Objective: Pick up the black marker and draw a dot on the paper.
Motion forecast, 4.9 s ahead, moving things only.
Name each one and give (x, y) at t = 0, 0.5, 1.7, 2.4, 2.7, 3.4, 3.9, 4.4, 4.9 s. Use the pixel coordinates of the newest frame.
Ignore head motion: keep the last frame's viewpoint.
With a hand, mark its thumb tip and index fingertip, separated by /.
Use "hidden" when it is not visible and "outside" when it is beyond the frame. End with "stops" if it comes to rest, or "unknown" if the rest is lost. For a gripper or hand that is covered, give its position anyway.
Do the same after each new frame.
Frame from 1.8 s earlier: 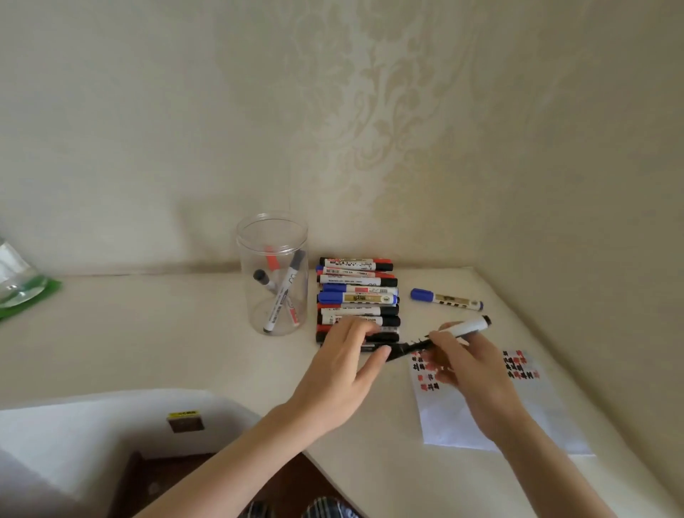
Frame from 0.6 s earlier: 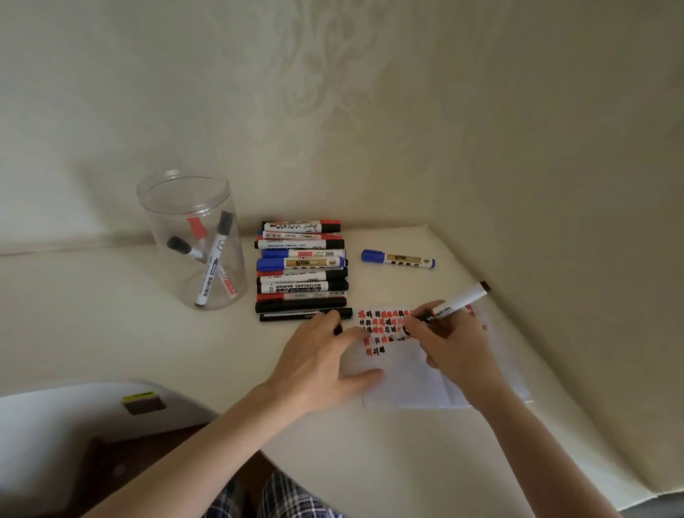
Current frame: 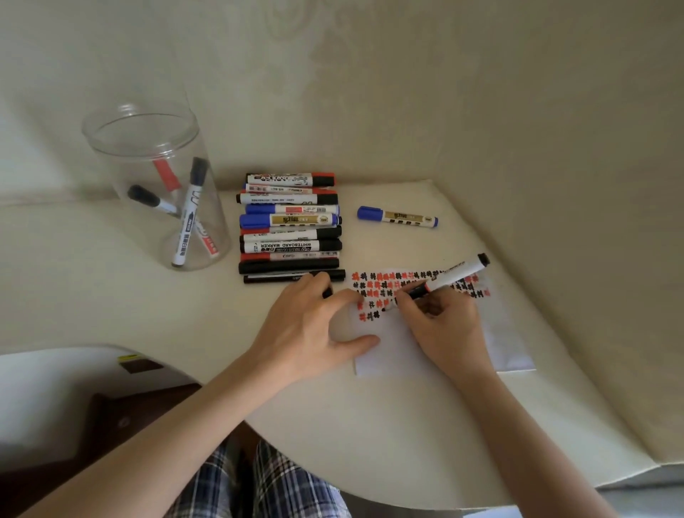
slim black-and-white marker: (439, 282) (439, 282) (460, 278) (395, 272) (369, 277) (339, 296) (399, 236) (402, 231) (402, 231)
thin black marker: (294, 277) (294, 277) (294, 277) (294, 277) (294, 277) (295, 277) (295, 277) (322, 270) (388, 290)
left hand: (380, 337)/(359, 295) (378, 337)/(359, 297) (357, 306)/(346, 280) (317, 292)/(319, 277) (318, 294)/(320, 280) (313, 291)/(316, 279) (274, 287)/(270, 273) (311, 255)/(308, 249) (355, 309)/(359, 299)
right hand: (402, 294)/(414, 316) (400, 293)/(407, 312) (412, 283)/(411, 291) (350, 281)/(343, 286) (331, 284)/(327, 289) (352, 302)/(348, 296) (407, 236)/(408, 227) (320, 283)/(317, 258) (359, 286)/(360, 301)

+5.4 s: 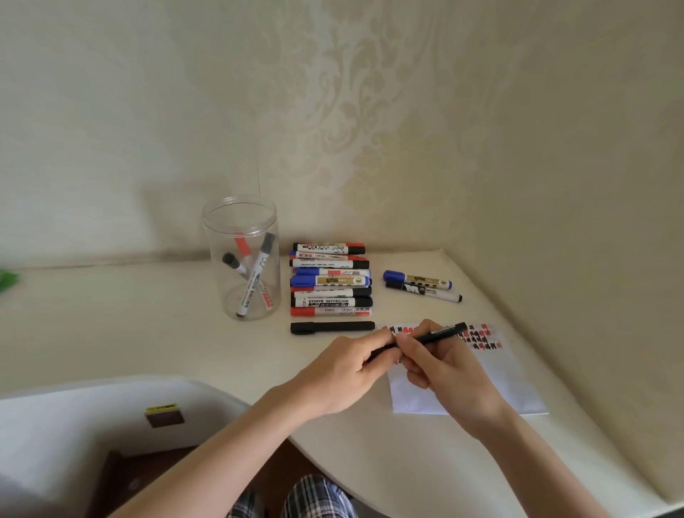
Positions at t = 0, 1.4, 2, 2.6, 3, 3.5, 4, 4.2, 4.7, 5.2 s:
thin black marker: (420, 341) (451, 342) (454, 342) (453, 343) (459, 333) (433, 335) (396, 334) (388, 339) (324, 305) (212, 191)
left hand: (398, 350)/(405, 354) (409, 380)/(394, 350) (408, 379)/(394, 349) (408, 380)/(395, 349) (373, 329)/(378, 336) (354, 348)/(362, 336) (353, 342)/(359, 330) (349, 344)/(355, 331) (300, 296)/(294, 274) (191, 165)/(169, 127)
right hand: (400, 333)/(405, 352) (421, 349)/(422, 352) (424, 349)/(426, 351) (425, 351)/(425, 353) (428, 340)/(428, 340) (406, 332)/(396, 333) (389, 327)/(377, 336) (383, 330)/(367, 339) (342, 332)/(341, 333) (285, 269)/(284, 269)

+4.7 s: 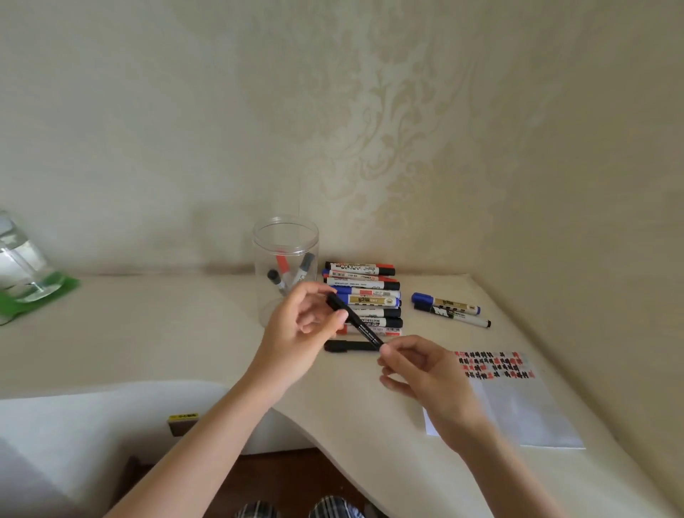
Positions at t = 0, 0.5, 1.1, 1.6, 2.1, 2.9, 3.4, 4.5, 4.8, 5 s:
thin black marker: (359, 324) (267, 213) (290, 285) (301, 295) stops
thick black marker: (359, 346) (359, 346) (362, 344) (406, 353) (449, 351) (495, 367) (488, 365) (486, 369) (489, 369) (501, 364)
left hand: (343, 314)/(338, 293) (255, 191)/(240, 157) (292, 230)/(294, 224) (394, 360)/(388, 358) (431, 361)/(428, 370) (445, 402)/(435, 369) (444, 399)/(431, 370) (443, 402)/(432, 371) (442, 402)/(432, 370) (437, 384)/(427, 337)
right hand: (383, 350)/(380, 351) (328, 287)/(327, 287) (361, 346)/(358, 325) (401, 361)/(400, 350) (441, 340)/(438, 363) (464, 366)/(463, 369) (456, 371)/(459, 373) (455, 376)/(456, 375) (456, 376)/(458, 375) (465, 364)/(465, 365)

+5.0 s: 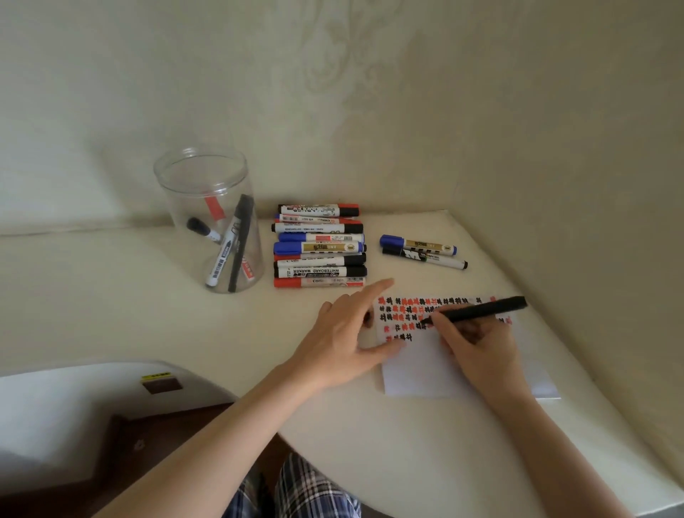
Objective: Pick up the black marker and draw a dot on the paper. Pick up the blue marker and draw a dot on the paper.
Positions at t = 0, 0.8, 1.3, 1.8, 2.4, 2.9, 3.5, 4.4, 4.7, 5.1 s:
thick black marker: (474, 312) (406, 291) (390, 300) (387, 298) (388, 283) (418, 262) (423, 271) stops
white whiteboard marker with black cap: (321, 271) (321, 271) (321, 271) (321, 271) (321, 271) (325, 278) (354, 274) (410, 307) (417, 313) (479, 306)
left hand: (401, 340)/(391, 287) (352, 309)/(357, 296) (352, 309)/(357, 297) (348, 312)/(354, 297) (309, 292)/(311, 274) (304, 291)/(308, 267) (354, 311)/(347, 274) (378, 320)/(387, 320) (389, 328)/(401, 321) (407, 357)/(398, 315)
right hand: (435, 314)/(435, 315) (381, 291)/(378, 301) (371, 297)/(369, 310) (364, 294)/(362, 301) (392, 290)/(393, 278) (407, 266)/(412, 243) (364, 283)/(368, 276) (385, 303)/(390, 340) (394, 311)/(387, 326) (436, 312)/(438, 315)

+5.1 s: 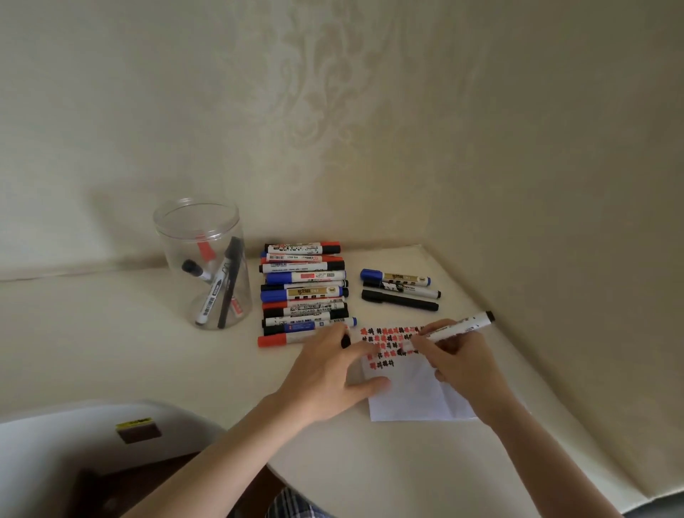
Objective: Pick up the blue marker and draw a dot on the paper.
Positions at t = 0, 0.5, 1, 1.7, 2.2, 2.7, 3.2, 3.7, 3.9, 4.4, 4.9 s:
white whiteboard marker with black cap: (450, 331) (442, 338) (438, 336) (441, 337) (439, 335) (446, 328) (390, 341) (363, 348) (346, 343) (269, 309) (189, 190)
left hand: (389, 382)/(380, 343) (389, 386)/(378, 347) (389, 385)/(376, 349) (388, 384)/(376, 349) (389, 385)/(376, 348) (332, 355)/(350, 339) (314, 359)/(323, 347) (312, 359)/(316, 349) (298, 355)/(299, 339) (262, 306)/(234, 258) (163, 174)/(145, 124)
right hand: (413, 339)/(415, 341) (408, 345)/(415, 365) (404, 348)/(410, 361) (406, 346)/(413, 362) (405, 348)/(412, 363) (418, 320)/(404, 328) (353, 339)/(349, 359) (327, 345)/(322, 353) (335, 329)/(323, 339) (265, 336)/(269, 327) (299, 318)/(294, 314)

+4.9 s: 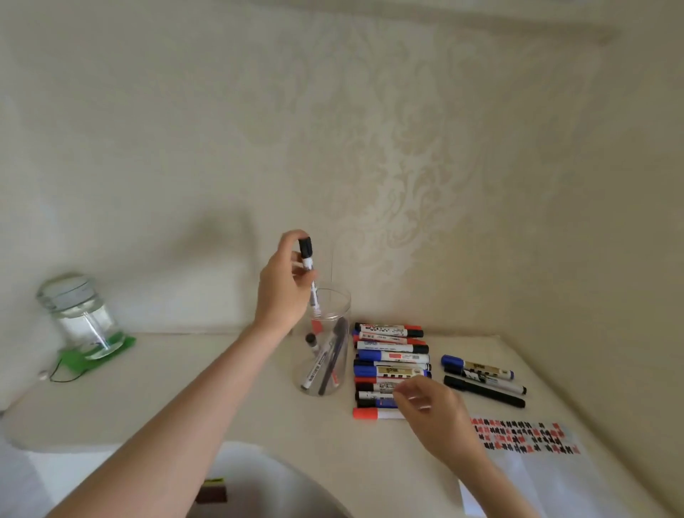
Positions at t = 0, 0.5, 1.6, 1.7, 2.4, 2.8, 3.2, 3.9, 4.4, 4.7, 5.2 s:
white whiteboard marker with black cap: (311, 278) hidden (323, 354) stops
white marker with red cap: (390, 413) (394, 414) (508, 437) (516, 440) (543, 440) (539, 439) (537, 438) (538, 438) (555, 434) (517, 428) (467, 426)
left hand: (310, 271)/(308, 239) (373, 356)/(379, 351) (484, 448)/(488, 441) (483, 448)/(480, 430) (493, 477)/(477, 436) (492, 475)/(475, 436) (492, 476)/(475, 436) (491, 476)/(474, 437) (440, 420)/(446, 415) (431, 428)/(438, 413) (426, 429)/(433, 420)
right hand: (395, 395)/(392, 390) (401, 409)/(400, 390) (484, 427)/(483, 446) (498, 426)/(493, 438) (507, 434)/(509, 442) (500, 438)/(506, 455) (500, 438)/(509, 456) (500, 436)/(506, 454) (516, 418)/(510, 421) (484, 419)/(482, 432) (445, 420)/(438, 428)

